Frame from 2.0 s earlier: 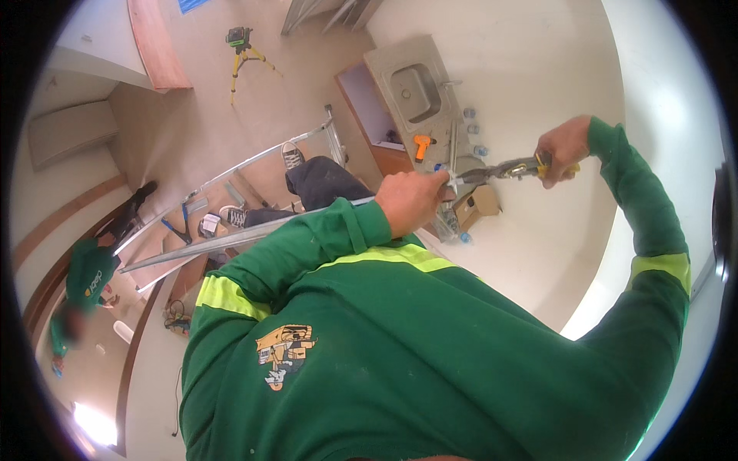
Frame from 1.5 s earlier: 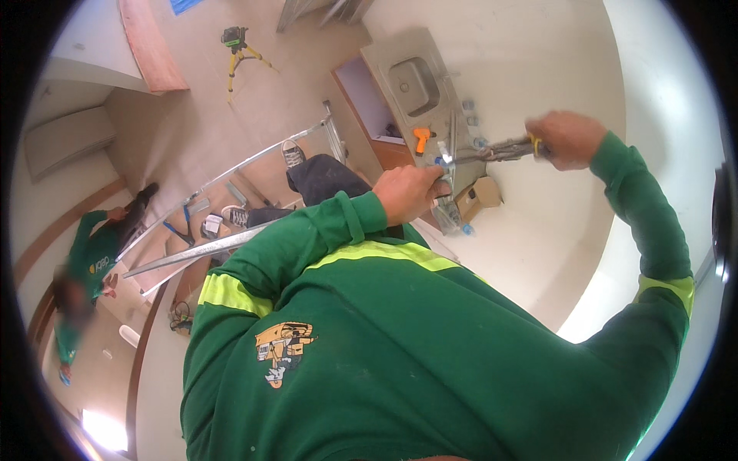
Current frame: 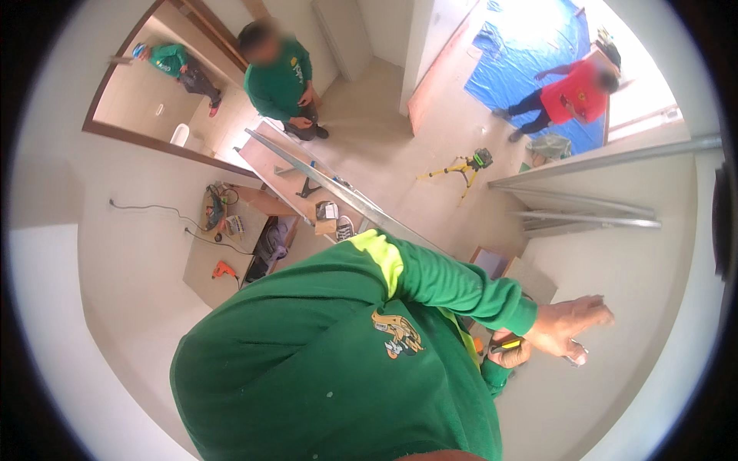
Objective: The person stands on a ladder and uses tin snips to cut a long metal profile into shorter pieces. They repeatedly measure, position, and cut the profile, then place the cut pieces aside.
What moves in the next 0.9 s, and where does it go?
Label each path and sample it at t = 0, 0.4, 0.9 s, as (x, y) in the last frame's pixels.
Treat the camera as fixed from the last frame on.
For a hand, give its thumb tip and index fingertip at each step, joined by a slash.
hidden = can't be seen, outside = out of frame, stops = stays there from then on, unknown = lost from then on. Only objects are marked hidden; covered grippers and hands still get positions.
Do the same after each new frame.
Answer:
yellow-handled tin snips: (507, 341) (576, 351) (610, 349)
long silver metal profile: (375, 216) (386, 223) (404, 208)
left hand: (579, 356)/(599, 329) (346, 155)/(316, 149) (328, 159)/(329, 160)
right hand: (526, 342)/(529, 313) (574, 366)/(574, 331) (626, 347)/(626, 321)

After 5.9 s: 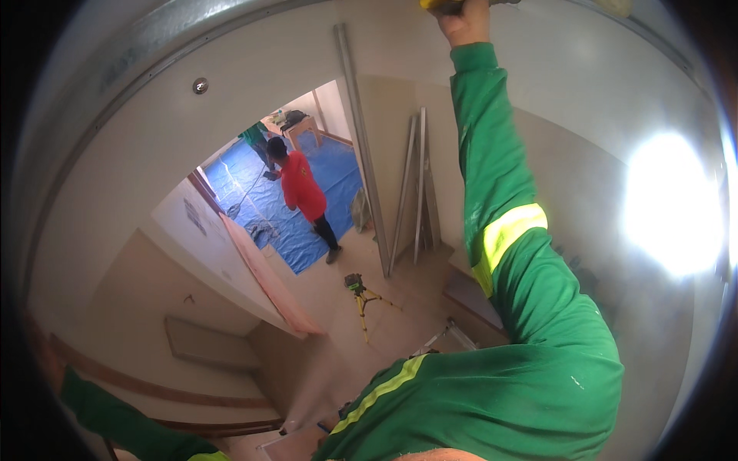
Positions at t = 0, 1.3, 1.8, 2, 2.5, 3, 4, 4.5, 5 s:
yellow-handled tin snips: (461, 3) hidden hidden hidden (382, 52) (368, 74) (368, 119) (395, 168) (433, 178)
long silver metal profile: (121, 63) (52, 225) (72, 238) (88, 247) (114, 215) (125, 218) (163, 285) (280, 292) (330, 330)

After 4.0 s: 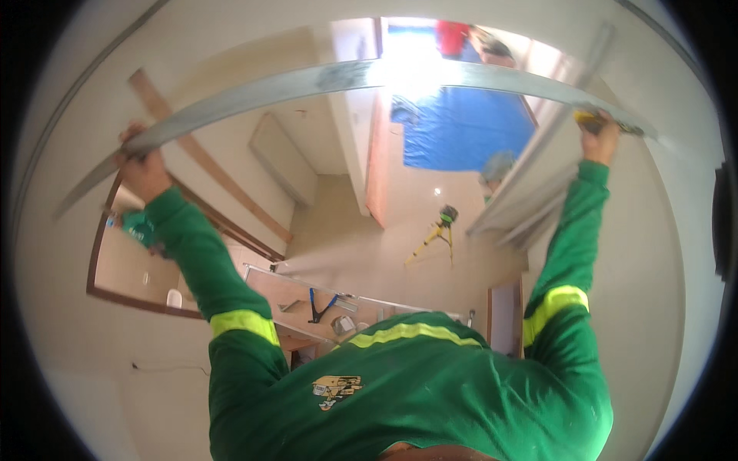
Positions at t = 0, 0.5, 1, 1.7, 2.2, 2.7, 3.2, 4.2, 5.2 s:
yellow-handled tin snips: (608, 123) (595, 181) (605, 218) (602, 241) (565, 254) (517, 264) (506, 300) (471, 307) (490, 333)
long silver metal profile: (346, 76) (432, 171) (429, 235) (410, 272) (410, 272) (375, 262) (363, 291) (356, 279) (357, 295)
left hand: (131, 148)/(136, 133) (215, 197)/(207, 188) (262, 245)/(263, 235) (355, 277)/(355, 273) (340, 274)/(351, 268) (390, 256)/(394, 251) (377, 289)/(377, 288) (375, 275)/(379, 276) (383, 300)/(387, 297)
right hand: (603, 113)/(604, 110) (584, 167)/(583, 165) (585, 212)/(585, 211) (580, 232)/(585, 233) (539, 249)/(546, 251) (491, 269)/(498, 265) (522, 316)/(516, 302) (486, 328)/(486, 316) (499, 348)/(498, 332)

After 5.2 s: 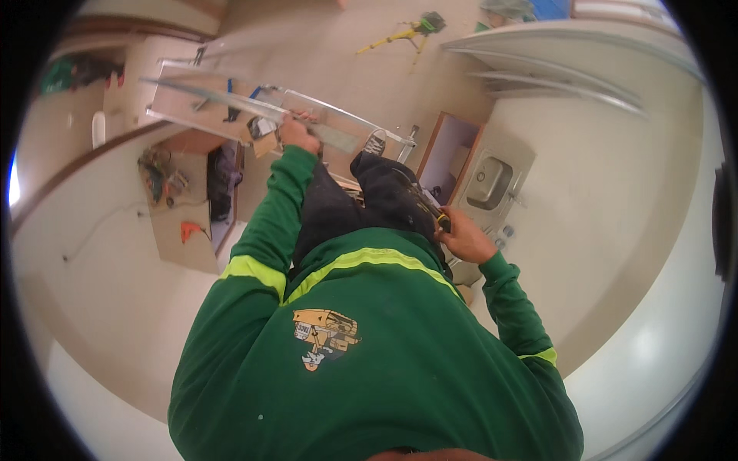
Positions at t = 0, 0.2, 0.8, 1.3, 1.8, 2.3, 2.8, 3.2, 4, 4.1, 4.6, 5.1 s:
yellow-handled tin snips: (429, 207) (429, 189) (421, 157) (412, 157) (405, 161) (404, 159) (400, 160) (402, 161) (407, 158) (409, 158) (401, 163) (398, 156)
left hand: (295, 115)/(301, 111) (290, 111)/(302, 109) (297, 107)/(307, 106) (295, 106)/(304, 107) (294, 107)/(302, 108) (293, 106)/(302, 107) (292, 108)/(300, 107) (293, 108)/(302, 107) (294, 107)/(303, 108) (293, 107)/(302, 108) (291, 113)/(300, 113) (283, 102)/(292, 102)
right hand: (436, 235)/(439, 209) (441, 216)/(442, 191) (438, 188)/(439, 166) (423, 188)/(432, 165) (417, 192)/(429, 175) (416, 188)/(429, 177) (414, 189)/(430, 177) (414, 192)/(428, 178) (422, 187)/(435, 181) (424, 185)/(435, 177) (417, 197)/(427, 190) (410, 189)/(419, 187)

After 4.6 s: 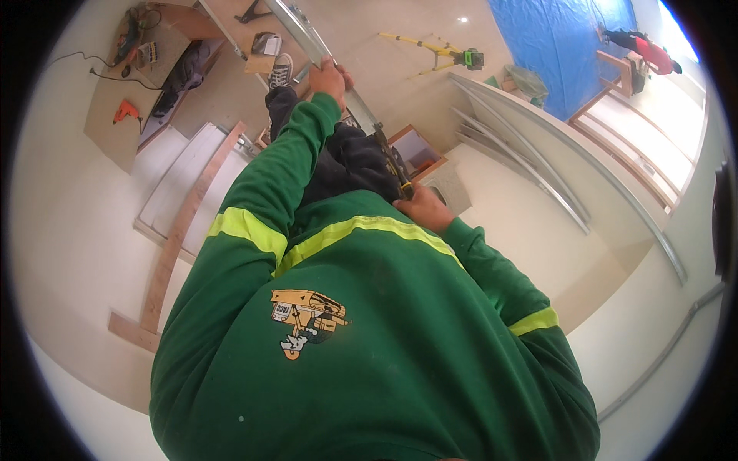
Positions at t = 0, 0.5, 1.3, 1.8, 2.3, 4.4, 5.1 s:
yellow-handled tin snips: (395, 165) (404, 159) (403, 186) (394, 157) (396, 158) (391, 170) (400, 157)
long silver metal profile: (302, 31) (301, 22) (294, 22) (288, 16) (290, 19) (290, 37) (307, 40)
left hand: (325, 57)/(332, 62) (325, 41)/(332, 47) (310, 29)/(323, 31) (297, 25)/(321, 24) (305, 28)/(328, 27) (315, 52)/(335, 53) (321, 37)/(338, 36)
right hand: (396, 202)/(404, 200) (400, 195)/(404, 195) (413, 216)/(422, 199) (400, 200)/(410, 191) (403, 204)/(413, 191) (386, 198)/(397, 202) (397, 188)/(411, 192)

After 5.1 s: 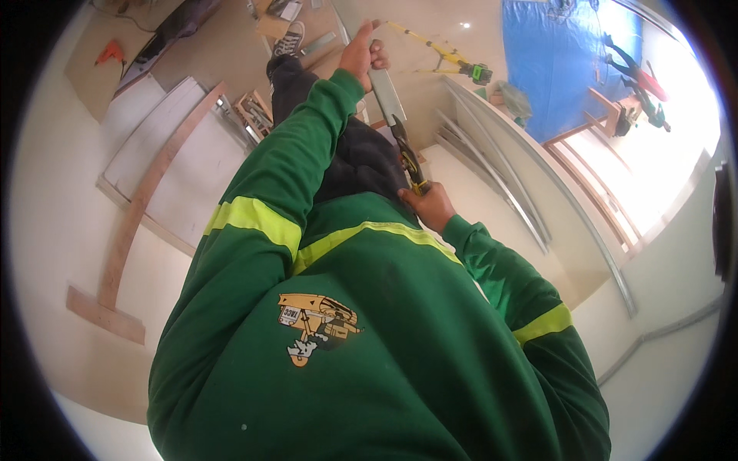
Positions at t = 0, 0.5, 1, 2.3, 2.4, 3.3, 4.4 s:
yellow-handled tin snips: (409, 161) (393, 164) (401, 165) (442, 219) (438, 212) (507, 231) (502, 231)
long silver metal profile: (349, 17) (345, 28) outside outside outside (574, 84) (572, 95)
left hand: (367, 20)/(381, 23) (363, 40)/(371, 43) (368, 41)/(342, 34) (500, 200)/(488, 143) (518, 208)/(506, 148) (568, 239)/(559, 178) (561, 247)/(549, 184)
right hand: (401, 192)/(412, 197) (392, 193)/(398, 198) (400, 196)/(408, 193) (415, 224)/(414, 221) (409, 213)/(409, 207) (490, 226)/(508, 234) (484, 231)/(499, 237)

